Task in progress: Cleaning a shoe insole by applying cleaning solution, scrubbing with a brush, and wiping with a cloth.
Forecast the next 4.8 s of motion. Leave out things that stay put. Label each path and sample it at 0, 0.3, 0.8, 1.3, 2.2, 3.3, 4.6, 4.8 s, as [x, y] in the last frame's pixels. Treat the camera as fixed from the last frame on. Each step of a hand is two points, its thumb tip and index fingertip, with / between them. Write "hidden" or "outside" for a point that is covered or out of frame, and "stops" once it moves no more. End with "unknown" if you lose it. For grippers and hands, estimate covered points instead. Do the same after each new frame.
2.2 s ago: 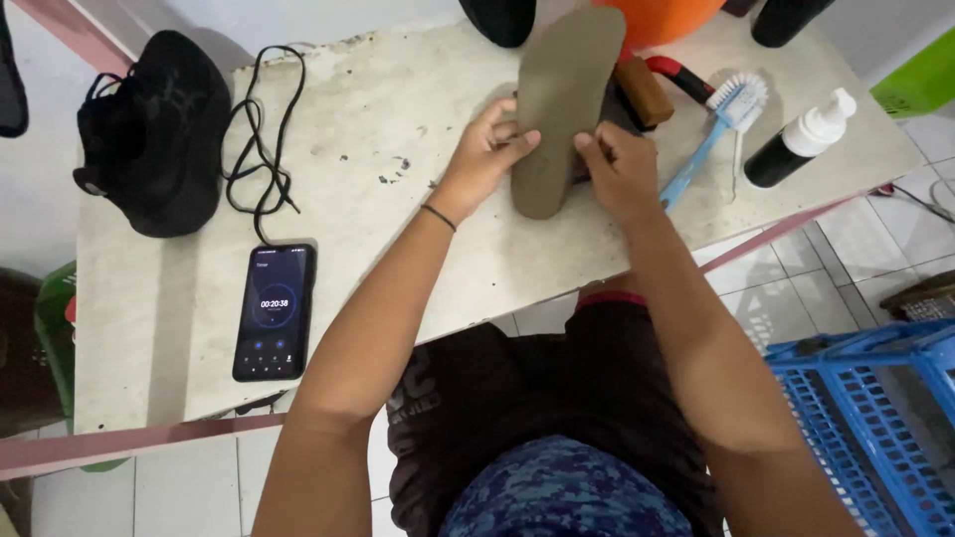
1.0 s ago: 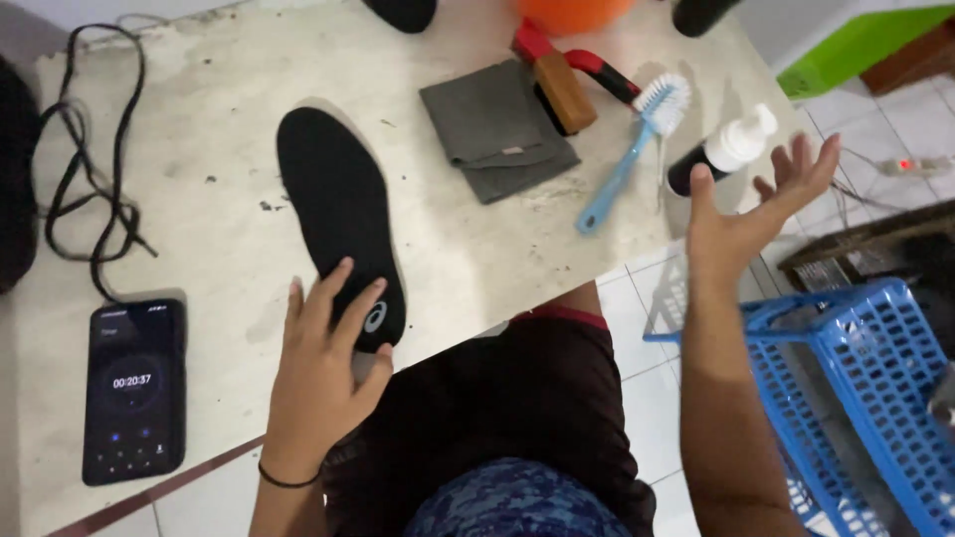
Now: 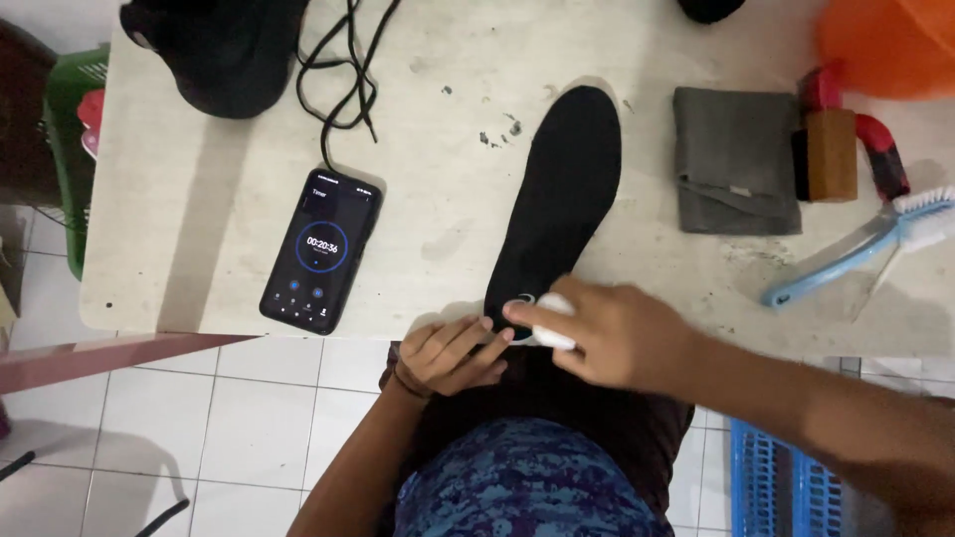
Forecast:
black bottle with white foam pump: [555, 322] [618, 167] [573, 321] [660, 163] [650, 130] [657, 198] [652, 177] [715, 144]
left hand: [505, 366]/[511, 336] [507, 369]/[516, 335] [507, 380]/[515, 336] [506, 385]/[516, 336] [513, 384]/[512, 333] [510, 396]/[510, 343] [514, 376]/[505, 336] [517, 373]/[506, 337]
right hand: [563, 334]/[508, 309] [600, 195]/[592, 143] [572, 340]/[523, 297] [637, 190]/[630, 127] [629, 153]/[620, 93] [631, 219]/[618, 149] [621, 200]/[640, 158] [674, 169]/[707, 113]

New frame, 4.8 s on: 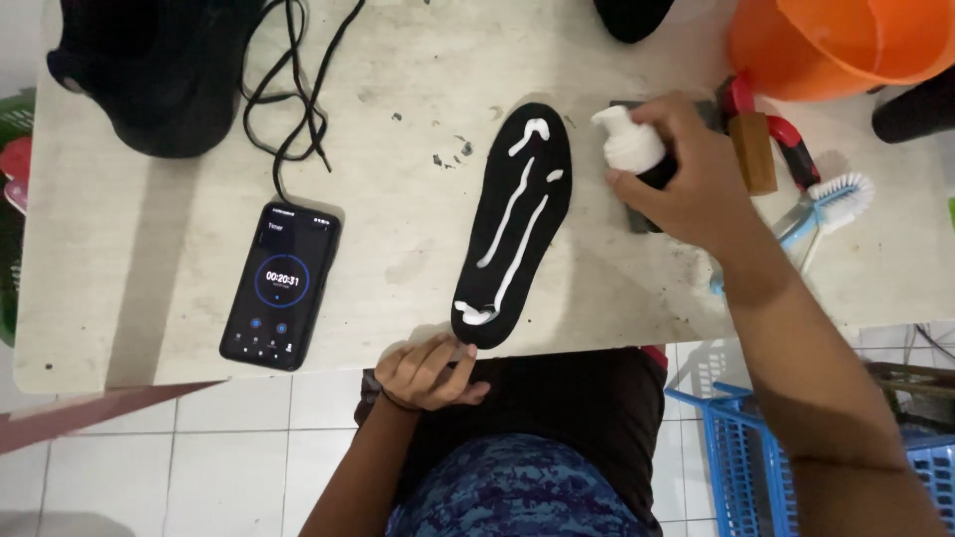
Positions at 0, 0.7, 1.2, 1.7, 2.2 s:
black bottle with white foam pump: [639, 151] outside outside stops
light blue brush with white bristles: [798, 231] [798, 231] [845, 255] [853, 231] [853, 231]
wooden block brush: [752, 152] [752, 152] [752, 152] [747, 148] [817, 6]
left hand: [487, 386]/[472, 352] [479, 374]/[453, 345] stops
right hand: [611, 176]/[633, 123] [920, 224]/outside [870, 281]/[881, 280] [739, 165]/[770, 169] [832, 6]/outside

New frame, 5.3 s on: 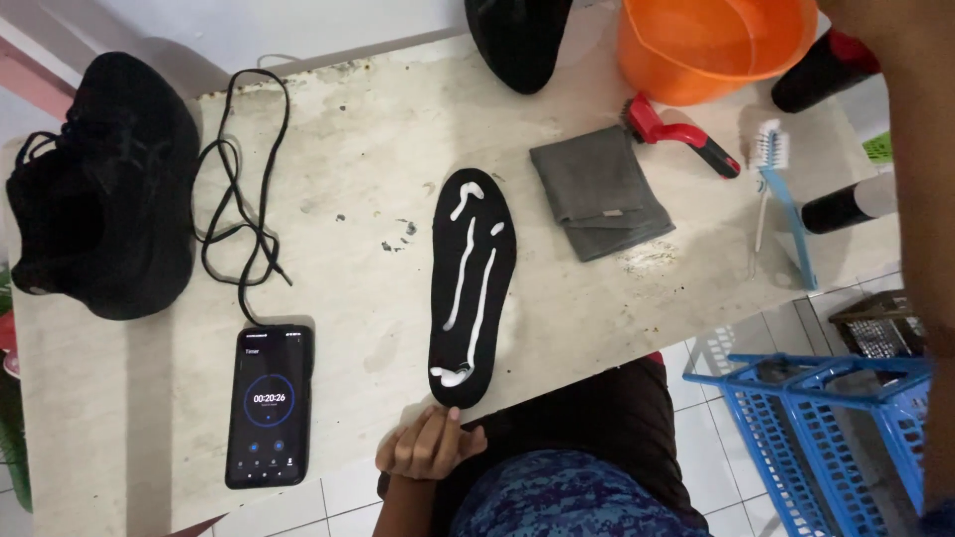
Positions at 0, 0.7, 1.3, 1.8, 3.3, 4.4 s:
wooden block brush: hidden [770, 46] [745, 61] hidden [549, 296] [549, 296]
right hand: outside [794, 52]/[743, 28] [737, 101]/[732, 46] unknown

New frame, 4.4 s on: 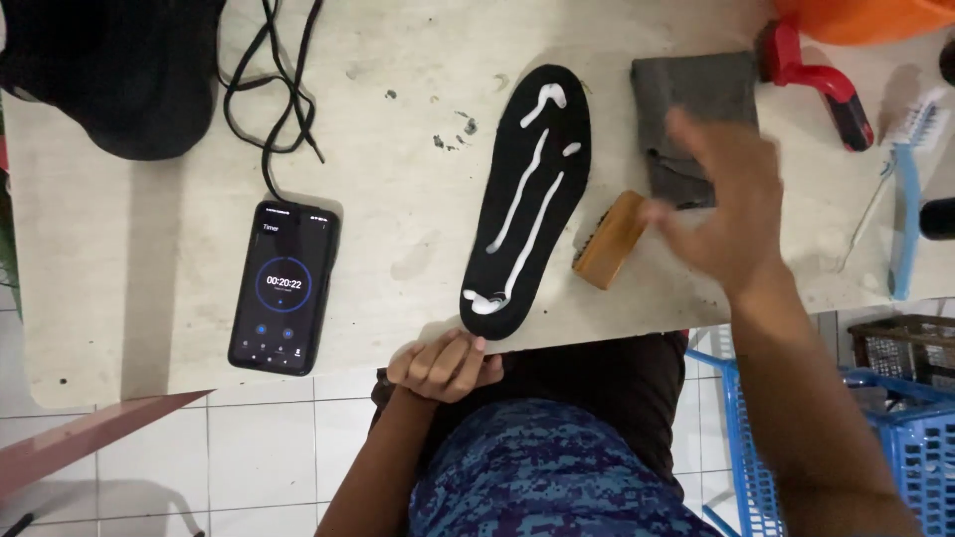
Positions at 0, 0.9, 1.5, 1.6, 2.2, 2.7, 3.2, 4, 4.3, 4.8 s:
black shoe insole: [527, 200] [525, 193] [525, 152] [525, 152] [517, 183] [507, 179] [515, 176] [522, 184] [526, 185] [521, 191]
wooden block brush: [612, 239] [534, 288] [527, 273] [529, 276] [511, 280] [524, 170] [503, 271] [486, 282] [507, 298] [528, 271]
left hand: [495, 356]/[478, 343] [494, 358]/[487, 346] [503, 349]/[460, 352] [522, 338]/[450, 297] [513, 316]/[424, 259] [522, 294]/[419, 256] [513, 291]/[421, 264] [521, 300]/[420, 262] [520, 302]/[419, 261] [516, 302]/[426, 281]
right hand: [648, 208]/[668, 123] [530, 347]/[512, 278] [513, 325]/[512, 255] [517, 331]/[511, 258] [510, 326]/[504, 251] [496, 239]/[504, 178] [500, 313]/[488, 253] [482, 308]/[482, 257] [505, 342]/[500, 276] [518, 306]/[528, 248]

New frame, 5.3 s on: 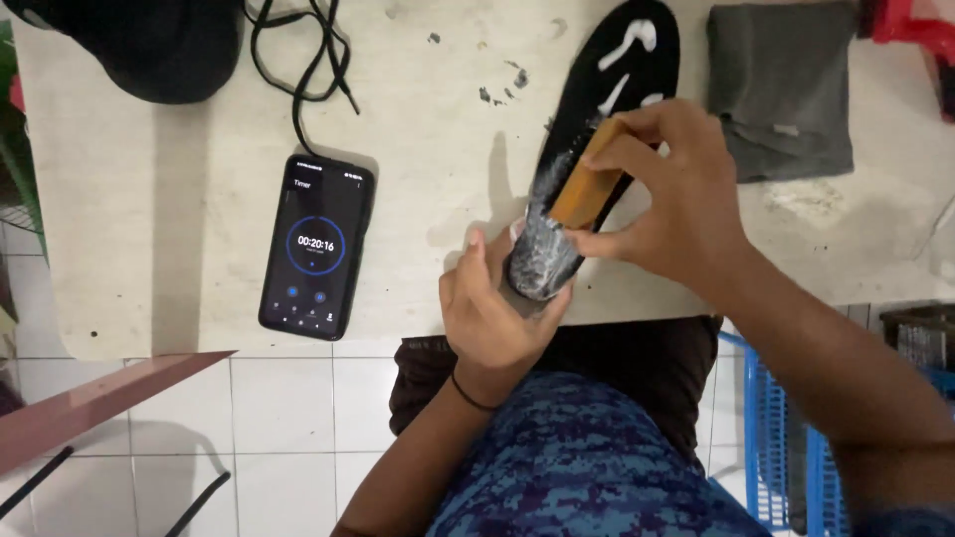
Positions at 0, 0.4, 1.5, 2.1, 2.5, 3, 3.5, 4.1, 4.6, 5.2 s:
black shoe insole: [588, 149] [613, 146] [626, 136] [617, 156] [620, 158] [609, 175] [602, 176] [594, 167] [596, 171] [594, 163]
wooden block brush: [592, 176] [554, 253] [580, 226] [666, 134] [655, 177] [662, 175] [663, 164] [699, 102] [654, 192] [642, 144]
left hand: [569, 285]/[474, 243] [560, 299]/[477, 219] [593, 266]/[492, 202] [585, 270]/[502, 220] [593, 281]/[505, 224] [559, 290]/[485, 231] [547, 284]/[475, 227] [538, 289]/[466, 213] [537, 277]/[462, 206] [537, 274]/[461, 205]
right hand: [563, 252]/[589, 189] [536, 310]/[551, 248] [572, 279]/[583, 212] [618, 190]/[657, 123] [620, 232]/[646, 160] [629, 230]/[646, 165] [631, 202]/[663, 139] [647, 164]/[683, 111] [634, 231]/[645, 165] [617, 180]/[638, 122]

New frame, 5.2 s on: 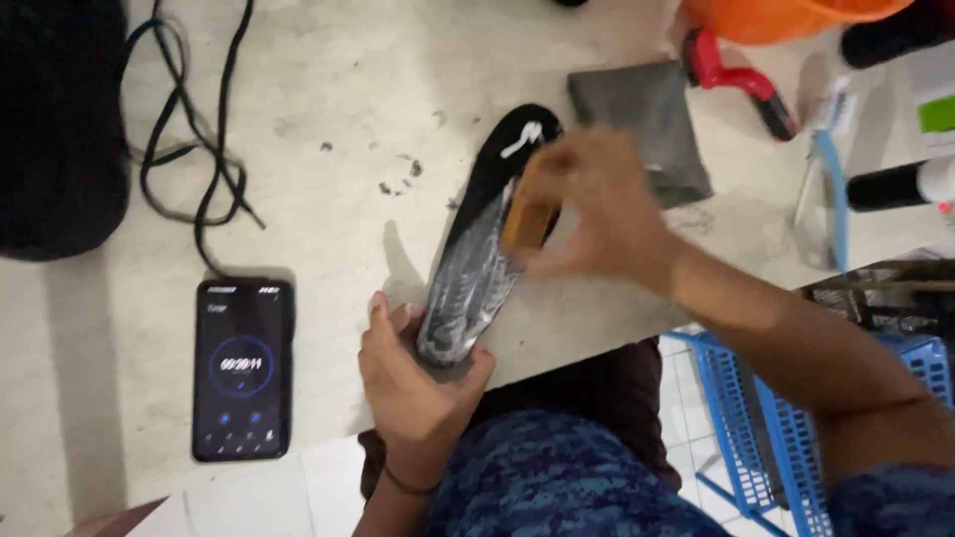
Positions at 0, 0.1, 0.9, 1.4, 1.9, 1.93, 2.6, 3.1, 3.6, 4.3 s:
wooden block brush: [531, 209] [526, 237] [487, 283] [510, 253] [505, 205] [512, 176] [467, 256] [494, 252] [520, 185] [500, 171]
left hand: [464, 345]/[375, 301] [467, 341]/[375, 302] [471, 341]/[377, 306] [481, 342]/[382, 304] stops
right hand: [518, 243]/[523, 191] [525, 262]/[518, 208] [497, 318]/[480, 260] [506, 306]/[493, 243] [493, 263]/[489, 197] [492, 233]/[497, 162] [465, 296]/[458, 229] [492, 275]/[489, 219] [504, 236]/[505, 186] [481, 208]/[496, 161]

